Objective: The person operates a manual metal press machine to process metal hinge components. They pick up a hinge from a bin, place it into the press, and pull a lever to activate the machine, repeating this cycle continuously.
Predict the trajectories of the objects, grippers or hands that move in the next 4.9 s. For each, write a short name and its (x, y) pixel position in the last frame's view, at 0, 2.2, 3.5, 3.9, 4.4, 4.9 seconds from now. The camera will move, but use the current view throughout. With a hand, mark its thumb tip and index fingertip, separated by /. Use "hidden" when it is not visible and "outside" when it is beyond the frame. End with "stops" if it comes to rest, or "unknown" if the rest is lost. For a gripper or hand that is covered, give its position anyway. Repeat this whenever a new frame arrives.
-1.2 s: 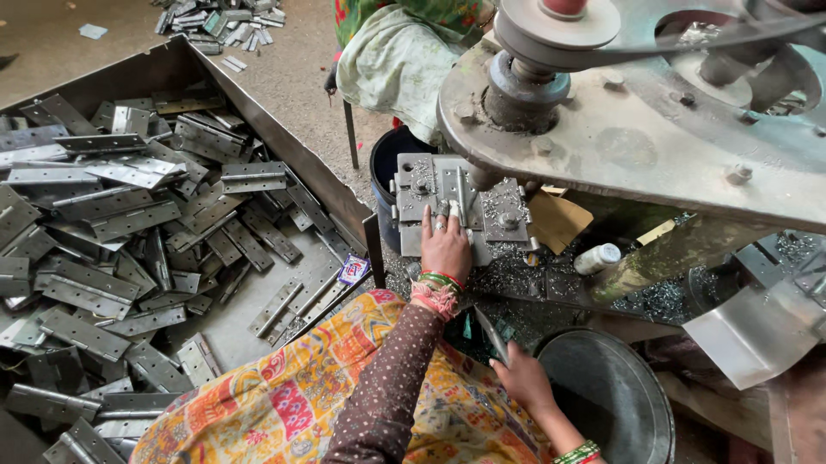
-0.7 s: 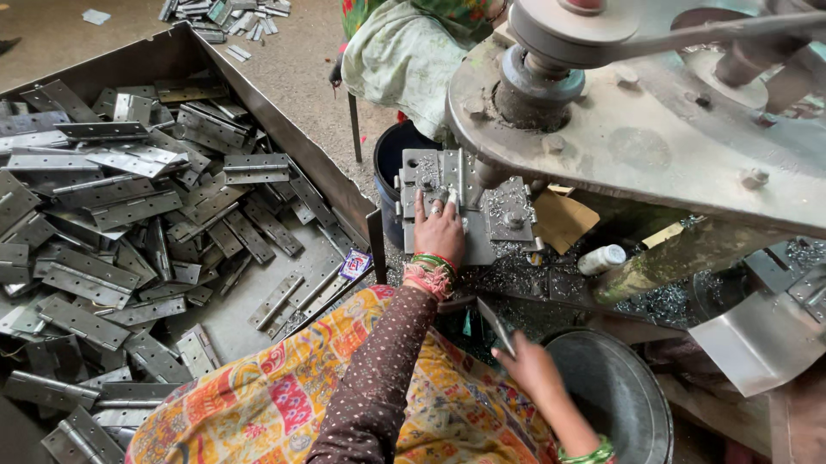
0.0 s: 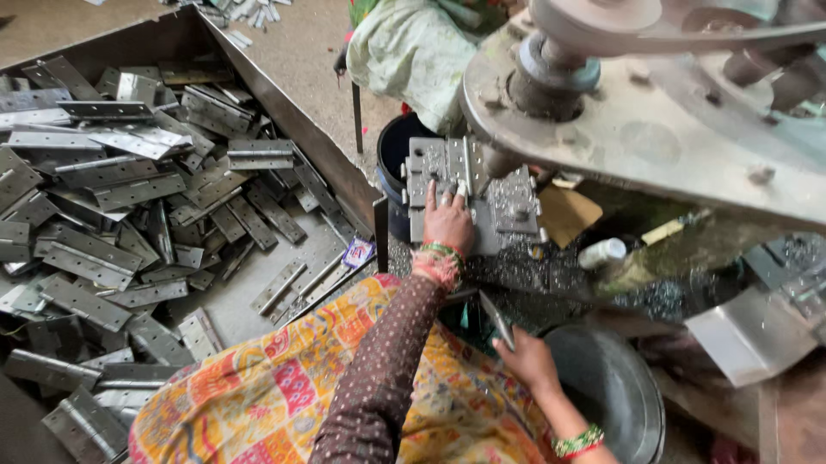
metal press lever: (497, 320) (458, 299) hidden (497, 296) (508, 303) (491, 321)
steel butt hinge: (93, 260) (93, 260) (170, 259) (390, 230) (467, 234) (468, 217)
left hand: (466, 214)/(460, 216) (126, 263)/(44, 272) (161, 266)/(123, 276) (369, 241)/(347, 208) (477, 273)/(458, 237) (470, 247)/(460, 228)

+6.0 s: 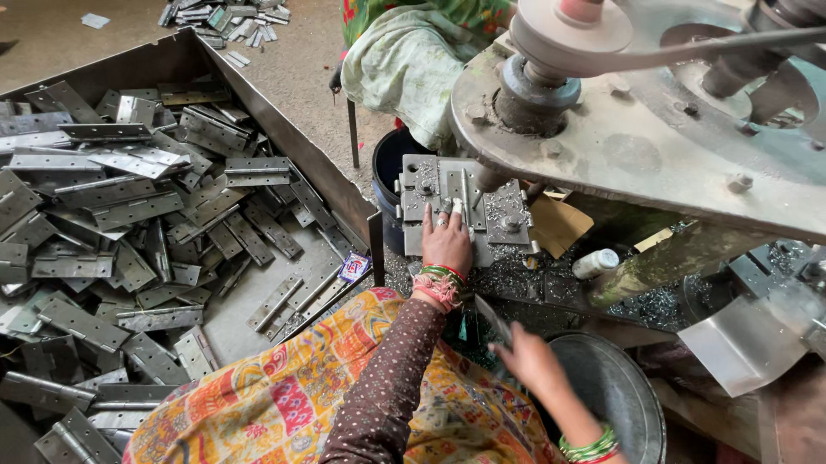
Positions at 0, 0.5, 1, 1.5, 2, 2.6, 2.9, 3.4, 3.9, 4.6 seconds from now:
metal press lever: (493, 321) (496, 321) (495, 327) (512, 325) (512, 325) (512, 325) (507, 325) (494, 328) stops
steel butt hinge: (462, 200) (462, 192) (459, 190) (494, 276) (452, 217) (448, 236) (465, 230) (466, 231) (461, 210) (464, 215)
left hand: (462, 233)/(459, 225) (459, 232)/(457, 230) (460, 230)/(456, 227) (484, 299)/(486, 287) (465, 223)/(458, 219) (465, 267)/(436, 236) (483, 258)/(461, 238) (464, 265)/(459, 248) (462, 251)/(458, 238) (463, 249)/(460, 243)
right hand: (494, 349)/(512, 344) (492, 346)/(517, 341) (495, 348)/(515, 341) (543, 305)/(559, 293) (537, 306)/(548, 296) (536, 308)/(545, 300) (514, 322)/(530, 308) (491, 360)/(514, 341) (492, 356)/(508, 355) (493, 353)/(516, 349)

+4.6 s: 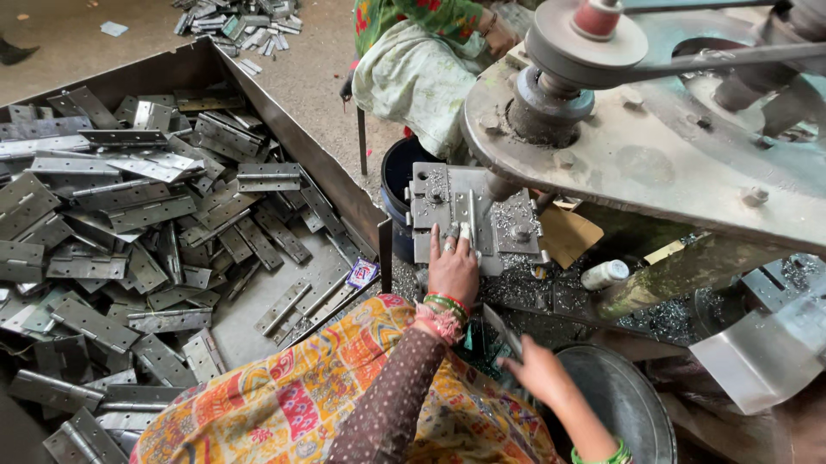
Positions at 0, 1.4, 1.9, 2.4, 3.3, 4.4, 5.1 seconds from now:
metal press lever: (502, 331) (497, 315) (500, 319) (505, 326) (502, 329) (496, 338) (492, 348)
steel butt hinge: (471, 220) (462, 193) (462, 193) (462, 193) (462, 193) (462, 193) hidden
steel butt hinge: (170, 321) (170, 321) (168, 324) (179, 326) (465, 251) (469, 220) (466, 216)
left hand: (469, 255)/(467, 248) (305, 287)/(300, 268) (181, 327)/(181, 325) (179, 332)/(182, 325) (473, 289)/(455, 255) (467, 252)/(461, 239) (468, 251)/(461, 245)
right hand: (498, 359)/(522, 355) (516, 340)/(537, 330) (509, 304)/(527, 299) (505, 306)/(518, 298) (501, 344)/(513, 329) (497, 358)/(515, 359) (493, 368)/(511, 363)

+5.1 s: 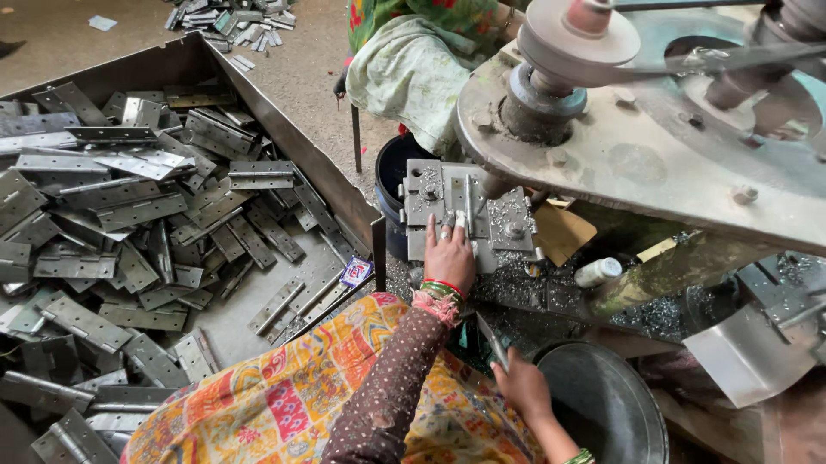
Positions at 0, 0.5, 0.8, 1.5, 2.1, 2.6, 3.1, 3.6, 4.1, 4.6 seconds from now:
metal press lever: (492, 340) (493, 336) (500, 322) (506, 322) (511, 324) (497, 332) (493, 338) (496, 337) (496, 326) (499, 319)
steel butt hinge: (466, 206) (464, 182) (464, 193) (467, 228) (476, 240) (474, 230) (468, 231) (471, 232) (465, 213) (468, 204)
left hand: (468, 242)/(461, 235) (459, 228)/(455, 227) (463, 244)/(460, 241) (478, 247)/(476, 242) (484, 275)/(465, 250) (478, 263)/(465, 243) (471, 268)/(462, 252) (472, 269)/(462, 249) (465, 246)/(458, 228) (468, 248)/(464, 241)
right hand: (493, 361)/(511, 356) (492, 361)/(510, 354) (503, 338)/(521, 335) (526, 312)/(551, 295) (523, 317)/(544, 300) (492, 355)/(511, 343) (494, 355)/(510, 352) (496, 359)/(513, 359) (496, 349)/(513, 343) (497, 353)/(518, 344)

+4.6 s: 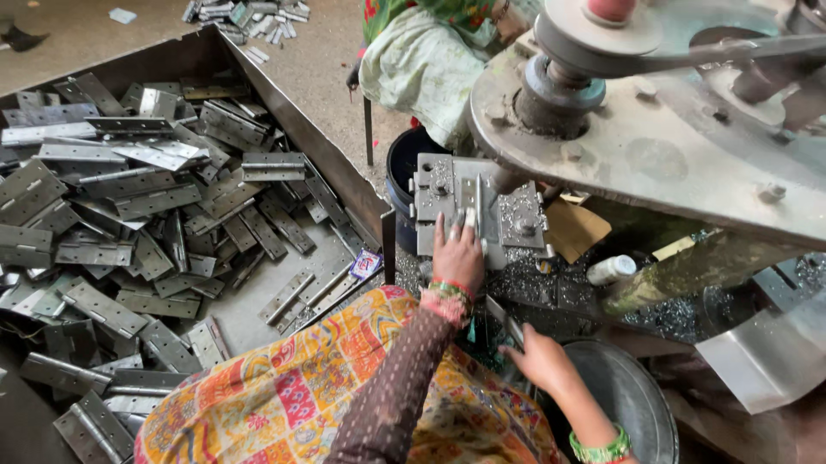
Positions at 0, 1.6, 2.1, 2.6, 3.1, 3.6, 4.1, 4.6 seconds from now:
metal press lever: (505, 322) (480, 314) (480, 314) (504, 316) (505, 307) (508, 315) (502, 338) (501, 338)
steel butt hinge: (475, 206) (475, 188) (475, 188) (475, 188) (475, 188) (475, 188) (475, 188) hidden
steel butt hinge: (103, 311) outside outside (80, 326) (449, 255) (486, 234) (483, 231) (478, 220)
left hand: (474, 250)/(470, 242) (128, 332)/(89, 334) (113, 331)/(85, 325) (148, 313)/(107, 313) (429, 262)/(422, 240) (481, 274)/(474, 257) (476, 271)/(473, 254) (474, 257)/(469, 245)

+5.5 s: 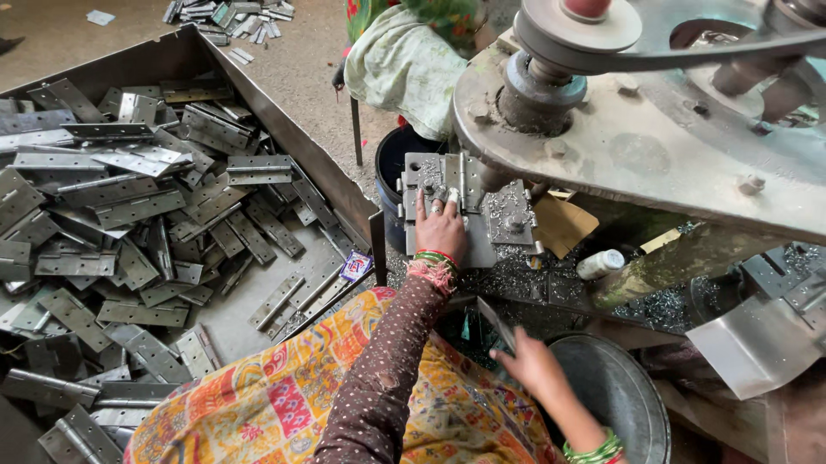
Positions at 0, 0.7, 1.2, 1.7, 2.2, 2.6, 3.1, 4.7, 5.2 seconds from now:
metal press lever: (497, 325) (509, 325) (509, 325) (509, 325) (496, 332) (497, 325) (496, 331) (505, 305) (505, 305)
steel butt hinge: (462, 183) (477, 253) (468, 219) (440, 234) (469, 228) (465, 228) (467, 209) (468, 192) (468, 192)
left hand: (458, 221)/(454, 225) (480, 284)/(474, 274) (477, 241)/(475, 238) (460, 266)/(432, 247) (481, 252)/(463, 232) (475, 258)/(464, 240) (470, 252)/(463, 244) (234, 301)/(224, 284) (162, 346)/(146, 343)
right hand: (493, 353)/(515, 348) (526, 309)/(541, 296) (537, 310)/(552, 299) (532, 312)/(546, 302) (489, 352)/(518, 334) (492, 351)/(516, 333) (494, 357)/(514, 348) (534, 279)/(546, 272) unknown

